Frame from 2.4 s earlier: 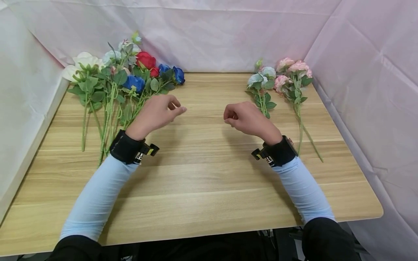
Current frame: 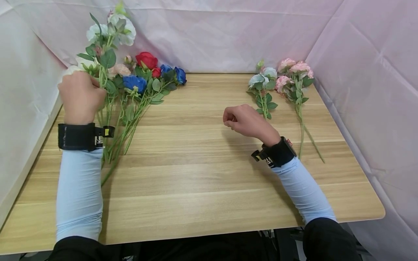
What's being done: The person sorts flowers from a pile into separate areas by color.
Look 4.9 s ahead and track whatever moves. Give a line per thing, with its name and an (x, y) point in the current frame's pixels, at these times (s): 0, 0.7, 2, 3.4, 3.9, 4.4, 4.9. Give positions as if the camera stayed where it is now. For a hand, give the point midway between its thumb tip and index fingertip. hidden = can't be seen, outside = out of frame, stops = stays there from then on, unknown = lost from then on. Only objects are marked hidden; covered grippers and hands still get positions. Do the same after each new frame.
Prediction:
pale blue flower sprig: (107, 58) (117, 51) (204, 80) (210, 81) (209, 80) (220, 77) (250, 76)
left hand: (90, 96) (108, 82) (191, 111) (203, 115) (205, 114) (201, 112) (199, 112)
right hand: (225, 123) (224, 124) (203, 123) (200, 124) (202, 122) (221, 116) (250, 108)

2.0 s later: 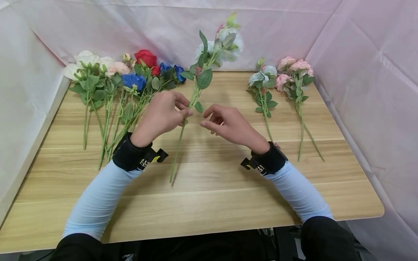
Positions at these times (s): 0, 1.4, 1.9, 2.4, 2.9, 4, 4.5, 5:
pale blue flower sprig: (203, 78) (209, 79) (209, 78) (219, 75) (250, 74) (270, 82) stops
left hand: (191, 110) (203, 113) (204, 113) (201, 110) (198, 111) (199, 116) stops
right hand: (203, 122) (199, 122) (202, 121) (221, 115) (250, 106) (276, 110) (275, 110) (278, 102)

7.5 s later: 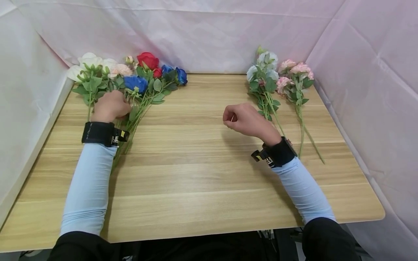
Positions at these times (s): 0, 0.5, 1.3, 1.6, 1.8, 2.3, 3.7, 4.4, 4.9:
blue rose with single leaf: (132, 113) (130, 108) (127, 85) (130, 84) (132, 83) (147, 88) (192, 105) (207, 97) (240, 85)
left hand: (122, 109) (116, 106) (117, 82) (122, 79) (126, 78) (141, 80) (188, 100) (191, 101) (190, 105)
right hand: (225, 122) (225, 123) (225, 123) (225, 123) (224, 124) (223, 124) (194, 133) (209, 121) (240, 101)

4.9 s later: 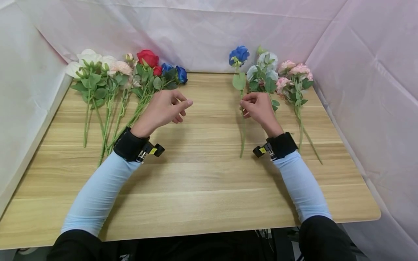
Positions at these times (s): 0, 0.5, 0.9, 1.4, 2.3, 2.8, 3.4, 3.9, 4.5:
blue rose with single leaf: (241, 84) (241, 95) stops
blue rose with dark leaves: (167, 86) (167, 86) (167, 86) (167, 86) (167, 86) (167, 86) (164, 88) (159, 82) (151, 54)
left hand: (190, 104) (191, 105) (191, 106) (191, 109) (165, 103) (137, 110) (132, 108) (125, 102) (133, 79)
right hand: (240, 101) (243, 106) (241, 108) (242, 103) (226, 111) stops

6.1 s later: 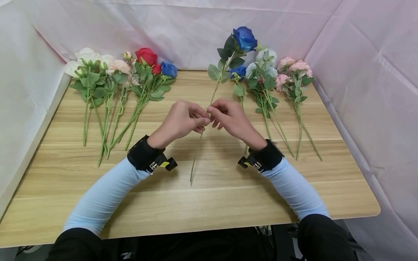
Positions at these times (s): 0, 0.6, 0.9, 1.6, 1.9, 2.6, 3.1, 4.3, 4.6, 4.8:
blue rose with dark leaves: (218, 82) (219, 83) (228, 74) (242, 84) (240, 88) (238, 93) (236, 90) stops
left hand: (208, 120) (213, 122) (211, 119) (209, 118) (208, 117) (208, 118) (207, 118) (139, 103) (135, 110) (133, 111)
right hand: (207, 111) (212, 111) (224, 102) (247, 100) (246, 105) (246, 108) (240, 101) (226, 106) stops

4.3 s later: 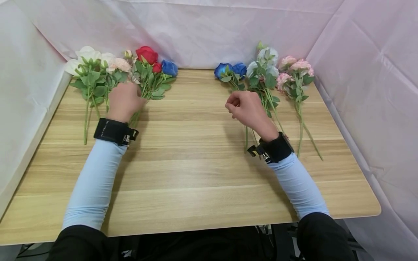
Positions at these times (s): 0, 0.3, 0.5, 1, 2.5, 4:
blue rose with light leaves: (153, 91) (153, 91) (153, 91) (153, 91) (184, 82) (219, 93)
left hand: (140, 101) (135, 109) (134, 109) (130, 103) (171, 102) (212, 118)
right hand: (226, 105) (227, 105) (227, 105) (228, 105) (223, 108) (214, 106)

